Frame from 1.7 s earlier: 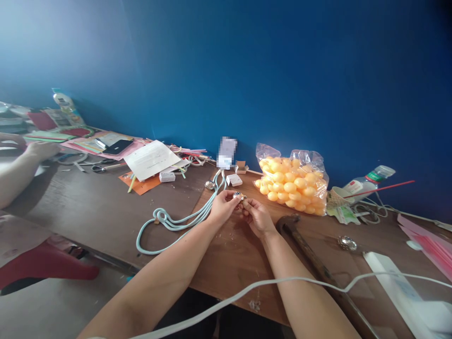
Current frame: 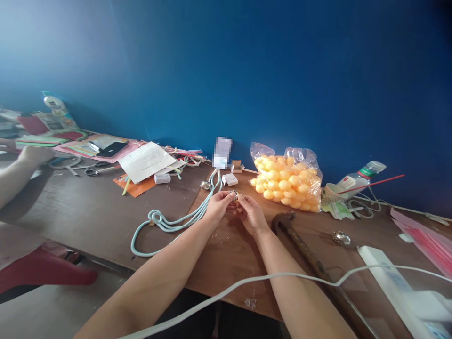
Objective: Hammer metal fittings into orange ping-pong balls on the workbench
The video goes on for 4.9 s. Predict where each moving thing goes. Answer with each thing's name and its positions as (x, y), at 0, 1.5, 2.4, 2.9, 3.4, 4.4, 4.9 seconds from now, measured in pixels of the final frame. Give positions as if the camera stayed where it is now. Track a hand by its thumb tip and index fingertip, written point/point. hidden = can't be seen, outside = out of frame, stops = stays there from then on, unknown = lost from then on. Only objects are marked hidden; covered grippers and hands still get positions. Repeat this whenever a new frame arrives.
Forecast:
claw hammer with wooden handle: (315, 264) (307, 256) (253, 256) (250, 254) (270, 249) (313, 260) (313, 260)
left hand: (237, 191)/(236, 195) (234, 192)/(235, 195) (233, 193)/(233, 196) (232, 192)/(233, 194) (229, 190)/(232, 193) (228, 189)/(226, 191) (226, 188)/(231, 191)
right hand: (240, 196)/(241, 200) (306, 245)/(310, 241) (254, 235)/(256, 246) (252, 234)/(255, 246) (269, 240)/(271, 241) (247, 197)/(243, 194) (244, 199)/(242, 201)

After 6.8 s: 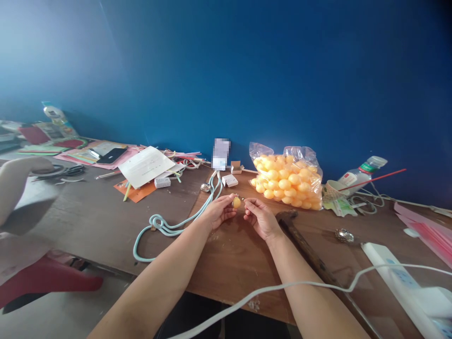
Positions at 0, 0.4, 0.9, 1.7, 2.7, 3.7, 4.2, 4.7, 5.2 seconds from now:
left hand: (234, 195)/(237, 196) (235, 198)/(238, 194) (240, 201)/(241, 199) (242, 202)/(241, 199) (243, 201)/(240, 200) (243, 203)/(241, 201) (242, 205)/(240, 201) (243, 205)/(241, 201) (243, 201)/(243, 201)

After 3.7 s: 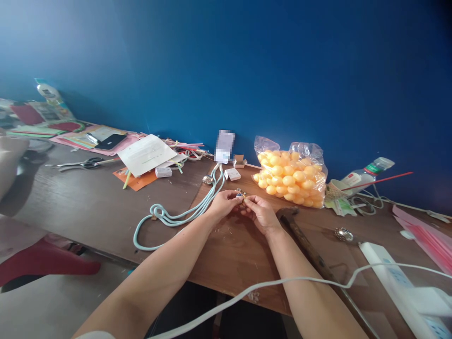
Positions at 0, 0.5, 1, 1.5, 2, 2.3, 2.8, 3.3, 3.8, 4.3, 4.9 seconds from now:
orange ball with metal fitting: (241, 196) (241, 196) (241, 197) (243, 199) (242, 197) (240, 194) (239, 194) (242, 197) (240, 198) (239, 199) (232, 190)
claw hammer with wooden handle: (319, 262) (319, 262) (319, 262) (319, 262) (319, 262) (319, 262) (315, 259) (283, 297) (267, 296) (264, 296) (307, 260)
left hand: (247, 197)/(243, 195) (245, 199)/(242, 195) (247, 199)/(244, 195) (246, 195)/(245, 195) (245, 194)/(244, 193) (236, 188)/(237, 191) (236, 188)/(238, 193) (240, 192)/(241, 193) (241, 192)/(241, 196) (240, 191)/(239, 195) (231, 184)/(230, 186)
right hand: (245, 199)/(247, 201) (244, 200)/(246, 202) (243, 200)/(247, 201) (249, 197)/(248, 198) (248, 198)/(248, 199) (265, 189)/(266, 191) (294, 233)/(298, 233) (267, 214)/(260, 217) (257, 216)/(254, 220) (256, 215)/(252, 221) (292, 233)/(295, 232)

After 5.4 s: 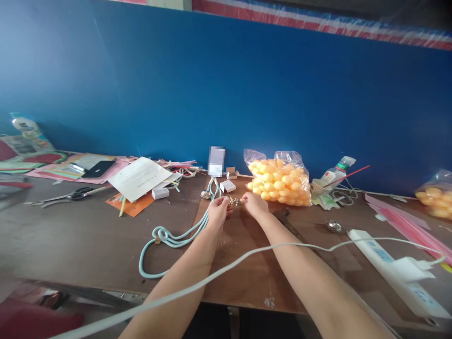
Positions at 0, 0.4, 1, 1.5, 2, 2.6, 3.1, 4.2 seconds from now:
orange ball with metal fitting: (230, 201) (234, 201) (239, 204) stops
small metal fitting: (237, 202) (244, 206) (246, 208) (247, 208) (246, 208) (246, 209) (257, 214) (254, 208)
left hand: (230, 196)/(229, 197) (231, 197)/(232, 198) (234, 200)/(236, 201) (237, 201)/(239, 204) stops
right hand: (243, 199)/(243, 201) (246, 202)/(246, 204) (246, 210)/(245, 209) (246, 209)/(245, 209) (247, 209)/(245, 207) (247, 209)/(246, 209) (256, 215)/(257, 219) (254, 203)/(254, 208)

